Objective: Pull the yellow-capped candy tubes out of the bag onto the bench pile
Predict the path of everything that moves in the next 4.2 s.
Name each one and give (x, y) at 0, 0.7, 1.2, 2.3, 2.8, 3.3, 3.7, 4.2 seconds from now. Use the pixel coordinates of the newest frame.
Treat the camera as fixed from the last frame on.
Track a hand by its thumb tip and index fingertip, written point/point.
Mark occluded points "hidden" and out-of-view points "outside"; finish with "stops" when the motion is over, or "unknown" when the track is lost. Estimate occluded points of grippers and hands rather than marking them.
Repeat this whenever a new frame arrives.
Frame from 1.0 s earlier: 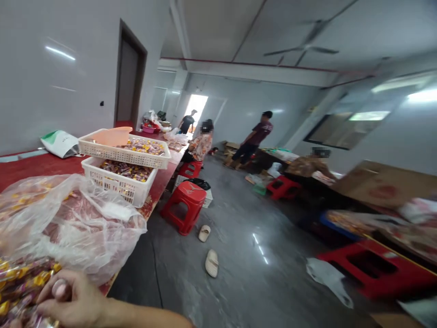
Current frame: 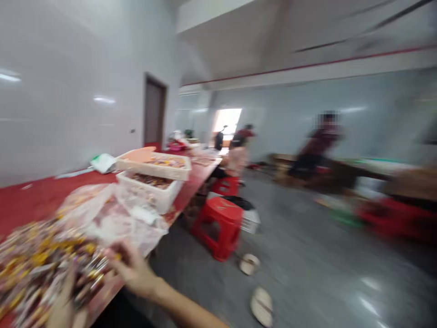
stack of printed label sleeves: hidden (66, 287) (67, 285) hidden hidden (73, 258) (70, 269) (74, 265)
yellow-capped candy tube: (109, 254) (100, 261) (83, 265) hidden hidden hidden hidden hidden
yellow-capped candy tube: hidden hidden hidden hidden hidden (99, 232) (103, 244) (97, 252)
right hand: (107, 263)/(108, 255) (111, 265)/(102, 253) (95, 262)/(85, 256) unknown

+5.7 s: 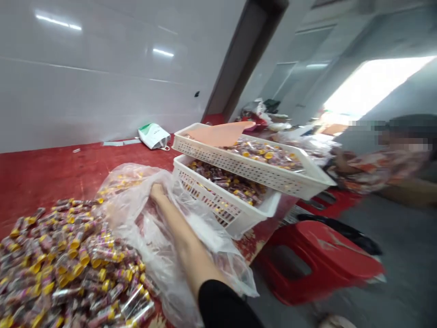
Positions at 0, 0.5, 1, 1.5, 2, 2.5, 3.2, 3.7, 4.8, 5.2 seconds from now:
right hand: (146, 192)/(149, 188) (135, 272)/(137, 260) outside outside outside outside outside outside unknown

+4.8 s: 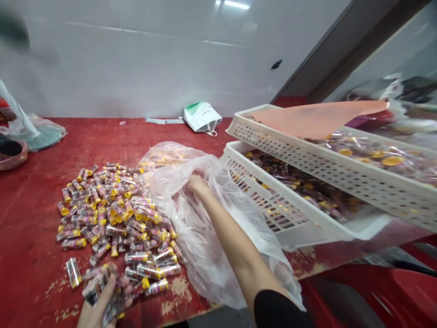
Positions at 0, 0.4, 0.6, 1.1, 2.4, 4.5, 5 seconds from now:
stack of printed label sleeves: (104, 293) (109, 275) (129, 262) (117, 288) (110, 300) (98, 277) (138, 284)
yellow-capped candy tube: hidden hidden (181, 232) (160, 272) (146, 311) hidden hidden
handful of yellow-capped candy tubes: hidden hidden hidden hidden hidden (182, 182) (188, 195)
left hand: (124, 277)/(115, 272) (130, 261)/(119, 254) (144, 247)/(139, 245) (122, 259)/(120, 253) (127, 282)/(115, 261) (101, 257)/(100, 248) (149, 265)/(143, 254)

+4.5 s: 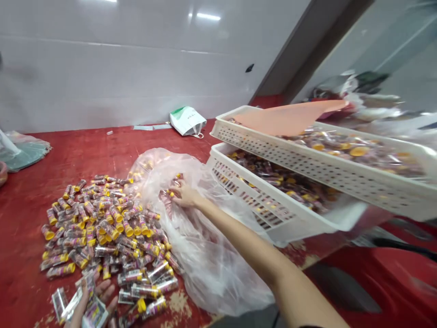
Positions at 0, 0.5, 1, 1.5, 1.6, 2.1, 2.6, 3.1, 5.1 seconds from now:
stack of printed label sleeves: (89, 308) (130, 314) (118, 324) outside outside outside outside outside outside
handful of yellow-capped candy tubes: (172, 190) (179, 203) (182, 206) stops
yellow-capped candy tube: hidden hidden (190, 262) outside outside outside outside outside hidden
left hand: (90, 285)/(90, 273) (141, 290)/(135, 277) (129, 292)/(121, 290) (104, 309)/(105, 305) (107, 312)/(108, 308) (104, 321)/(109, 315) (103, 320)/(108, 310) (108, 324)/(114, 311) (86, 300)/(83, 299)
right hand: (173, 199)/(169, 191) (188, 215)/(189, 210) (183, 267)/(177, 257) outside outside outside outside outside (150, 267)/(151, 259)

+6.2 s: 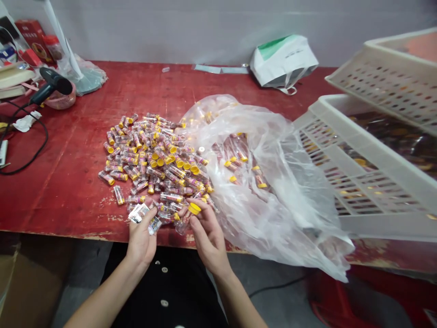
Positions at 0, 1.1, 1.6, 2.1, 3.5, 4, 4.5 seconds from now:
stack of printed label sleeves: (144, 217) (152, 222) (151, 223) (150, 223) (144, 225) (104, 183) (124, 208)
yellow-capped candy tube: (188, 215) (186, 221) (190, 223) (178, 225) (160, 223) (104, 176) hidden
left hand: (159, 207)/(149, 200) (158, 208)/(156, 207) (161, 211)/(154, 210) (164, 215)/(154, 208) (158, 218)/(150, 208) (114, 175)/(111, 174) (130, 198)/(127, 194)
right hand: (193, 217)/(189, 202) (186, 223)/(191, 209) (193, 222)/(194, 213) (173, 225)/(171, 222) (173, 229)/(167, 222) (245, 184)/(238, 177) (251, 183)/(246, 176)

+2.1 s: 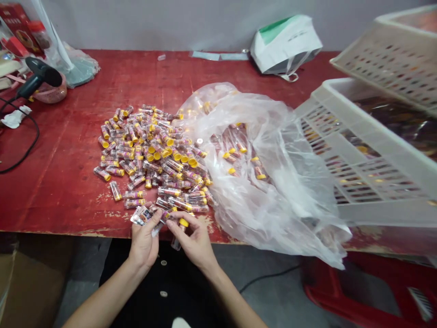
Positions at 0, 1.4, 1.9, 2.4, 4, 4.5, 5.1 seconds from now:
stack of printed label sleeves: (146, 219) (141, 222) (98, 180) (120, 204) hidden (157, 213) (158, 213)
yellow-capped candy tube: (175, 220) (156, 218) (98, 173) hidden hidden hidden hidden
yellow-capped candy tube: hidden hidden hidden (247, 159) (190, 203) (189, 214) (189, 224)
left hand: (161, 210)/(150, 203) (154, 214)/(147, 204) (108, 171)/(106, 170) (126, 194)/(123, 190) unknown
right hand: (169, 220)/(168, 217) (170, 224)/(164, 218) (243, 175)/(236, 169) (249, 174)/(244, 167) (190, 208)/(185, 200) (198, 230)/(199, 212) (200, 241)/(196, 217)

